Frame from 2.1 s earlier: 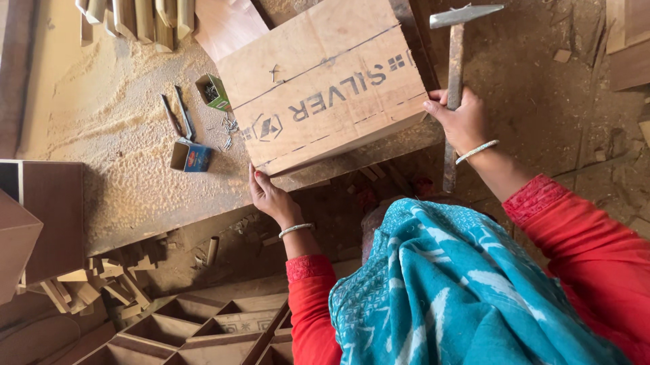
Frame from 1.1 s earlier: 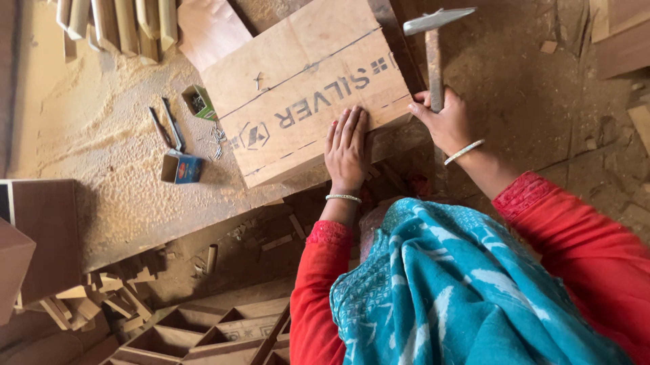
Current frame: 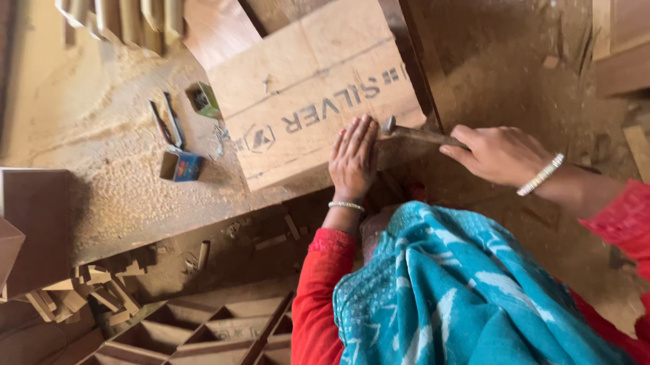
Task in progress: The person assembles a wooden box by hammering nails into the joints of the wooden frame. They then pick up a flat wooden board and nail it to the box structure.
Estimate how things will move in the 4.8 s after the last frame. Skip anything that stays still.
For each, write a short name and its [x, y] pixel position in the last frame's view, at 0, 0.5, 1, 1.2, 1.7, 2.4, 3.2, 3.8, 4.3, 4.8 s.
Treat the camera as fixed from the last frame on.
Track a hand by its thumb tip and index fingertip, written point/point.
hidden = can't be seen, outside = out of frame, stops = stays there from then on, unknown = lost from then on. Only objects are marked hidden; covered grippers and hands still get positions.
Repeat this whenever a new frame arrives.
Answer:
hammer with wooden handle: [429, 137] [443, 139] [490, 138] [427, 144] [429, 140] [426, 141] [429, 142] [427, 138] [374, 167] [392, 154]
left hand: [376, 141]/[372, 121] [376, 143]/[374, 121] [377, 143]/[373, 124] [377, 143]/[374, 125] [378, 143]/[366, 120] [342, 129]/[334, 118] [312, 142]/[309, 135] [333, 163]/[332, 156] [335, 162]/[330, 153] [326, 167]/[318, 151]
right hand: [447, 153]/[462, 144] [464, 151]/[476, 139] [479, 159]/[486, 151] [454, 158]/[468, 154] [444, 157]/[462, 149] [439, 162]/[458, 163] [433, 165]/[446, 163] [432, 161]/[447, 167] [390, 185]/[409, 178] [408, 175]/[427, 171]

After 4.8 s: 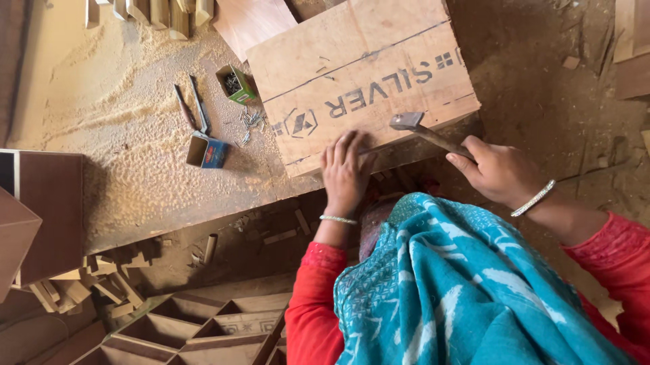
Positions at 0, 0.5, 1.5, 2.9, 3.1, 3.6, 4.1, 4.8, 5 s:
hammer with wooden handle: [437, 139] [427, 161] [439, 156] [421, 152] [423, 158] [432, 145] [430, 136] [404, 161] [382, 169]
left hand: [367, 152]/[361, 134] [357, 151]/[353, 132] [358, 153]/[353, 133] [329, 73]/[323, 65] [328, 54]/[330, 52] [294, 115]/[297, 108] [318, 164]/[317, 161] [325, 162]/[321, 157] [325, 163]/[321, 158]
right hand: [454, 159]/[471, 157] [434, 172]/[444, 156] [443, 163]/[461, 151] [436, 169]/[452, 167] [436, 177]/[451, 172] [440, 167]/[456, 169] [433, 157]/[450, 162] [418, 178]/[433, 180] [397, 186]/[414, 183]

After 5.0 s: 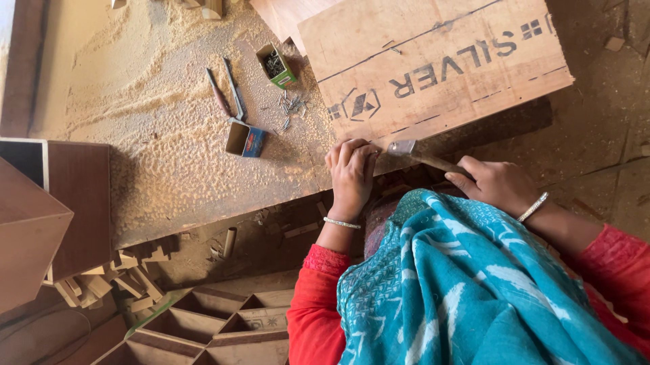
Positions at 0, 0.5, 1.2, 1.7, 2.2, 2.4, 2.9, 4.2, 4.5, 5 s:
hammer with wooden handle: [432, 160] [422, 152] [436, 169] [426, 169] [412, 149] [479, 178] [426, 162] [467, 114] [467, 110] [475, 104]
wooden box with plywood panel stamped SILVER: [434, 56] [434, 56] [428, 58] [423, 63] [420, 59] [417, 63] [421, 59] [433, 55] stops
left hand: [376, 154]/[374, 148] [374, 153]/[372, 146] [346, 152]/[330, 132] [348, 154]/[331, 134] [347, 158]/[330, 138] [346, 160]/[329, 140] [347, 160]/[329, 140] [371, 43]/[366, 43] [370, 47]/[370, 41] [334, 138]/[331, 136]
right hand: [450, 178]/[466, 175] [442, 169]/[463, 165] [452, 181]/[467, 172] [439, 180]/[448, 161] [439, 168]/[456, 159] [457, 171]/[462, 163] [431, 174]/[446, 166] [477, 140]/[488, 145] [476, 136]/[489, 146] [480, 131]/[493, 136]

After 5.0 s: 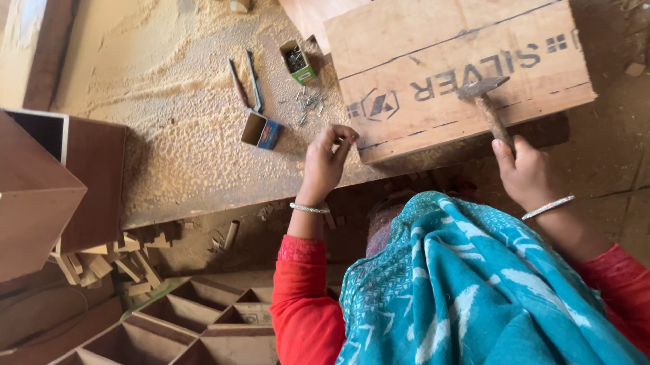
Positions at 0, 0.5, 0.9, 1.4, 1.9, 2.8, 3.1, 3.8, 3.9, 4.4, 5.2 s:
hammer with wooden handle: [493, 116] [497, 113] [499, 115] [497, 115] [404, 164] [413, 157] [412, 159] [401, 156] [416, 155] [499, 182] [409, 175]
left hand: [353, 136]/[351, 133] [362, 152]/[360, 148] [362, 151]/[360, 146] [362, 153]/[361, 147] [361, 155]/[360, 147] [363, 111]/[355, 119] [363, 108]/[359, 121] [366, 111]/[361, 125] [365, 112]/[361, 126] stops
right hand: [496, 142]/[508, 148] [499, 138]/[511, 146] [500, 139]/[510, 147] [499, 140]/[511, 149] [425, 178]/[444, 170] [436, 172]/[456, 173] [433, 175]/[447, 171] [430, 174]/[443, 168] [439, 176]/[443, 163] [431, 181]/[435, 170] [420, 182]/[436, 172]

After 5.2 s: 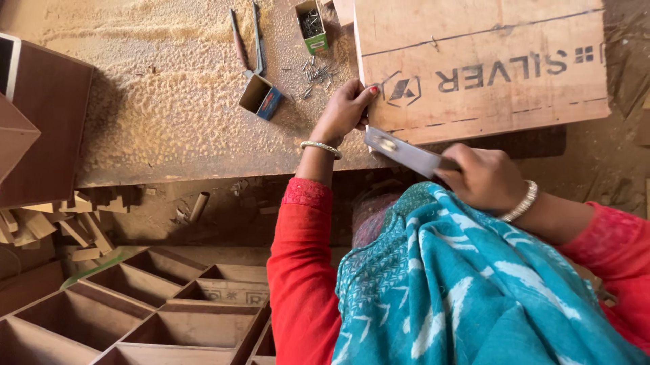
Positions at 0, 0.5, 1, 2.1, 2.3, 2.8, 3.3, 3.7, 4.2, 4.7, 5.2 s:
hammer with wooden handle: [421, 159] outside outside [612, 107] [629, 127] [612, 137] [603, 138] [598, 148] [619, 125] [609, 88] [632, 97]
wooden box with plywood panel stamped SILVER: [481, 56] [457, 51] [461, 70] [473, 49] [473, 49] [473, 49] [473, 49] [473, 49] [473, 49] [503, 33] [575, 13]
small bunch of nails: hidden hidden hidden hidden hidden [301, 8] [303, 0] [435, 5] outside stops
left hand: [375, 86]/[370, 100] [348, 108]/[346, 119] [398, 135]/[346, 136] [292, 18]/[294, 15] [297, 18]/[294, 22] [298, 6]/[298, 5] outside [421, 2]/[424, 0] [422, 19]/[421, 14] [397, 107]/[393, 102] [457, 111]/[458, 108]
right hand: [433, 168]/[448, 159] [481, 27]/[502, 24] outside/[545, 4] [576, 124]/[578, 132] [587, 139]/[587, 144] [573, 148]/[571, 152] [569, 148]/[566, 155] [568, 152]/[566, 155] [577, 139]/[574, 143] [565, 111]/[573, 117] [595, 116]/[592, 118]

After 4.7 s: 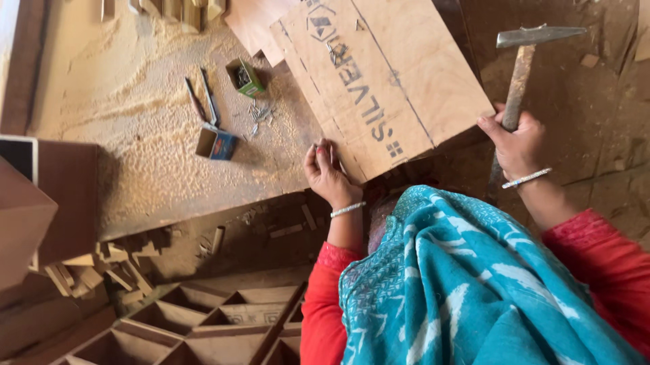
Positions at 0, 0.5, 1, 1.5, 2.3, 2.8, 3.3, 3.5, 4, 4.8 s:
hammer with wooden handle: [517, 88] [545, 91] [550, 97] [557, 99] [464, 131] [462, 133] [497, 63] [499, 60] [503, 63] [455, 131]
wooden box with plywood panel stamped SILVER: [381, 71] [396, 58] [396, 58] [396, 58] [396, 58] [396, 58] [389, 57] [382, 61] [380, 64] [393, 59]
left hand: [320, 150]/[316, 146] [363, 146]/[362, 143] [416, 126]/[416, 122] [410, 128]/[411, 121] [414, 129]/[411, 122] [413, 130]/[411, 123] [351, 143]/[334, 132] [346, 151]/[328, 138] [388, 140]/[370, 125] [407, 131]/[406, 116]
right hand: [483, 118]/[493, 122] [515, 117]/[515, 118] [519, 126]/[519, 129] [524, 127]/[525, 129] [483, 149]/[492, 135] [482, 149]/[499, 141] [468, 97]/[480, 90] [464, 94]/[480, 90] [467, 95]/[485, 91] [472, 143]/[479, 132]

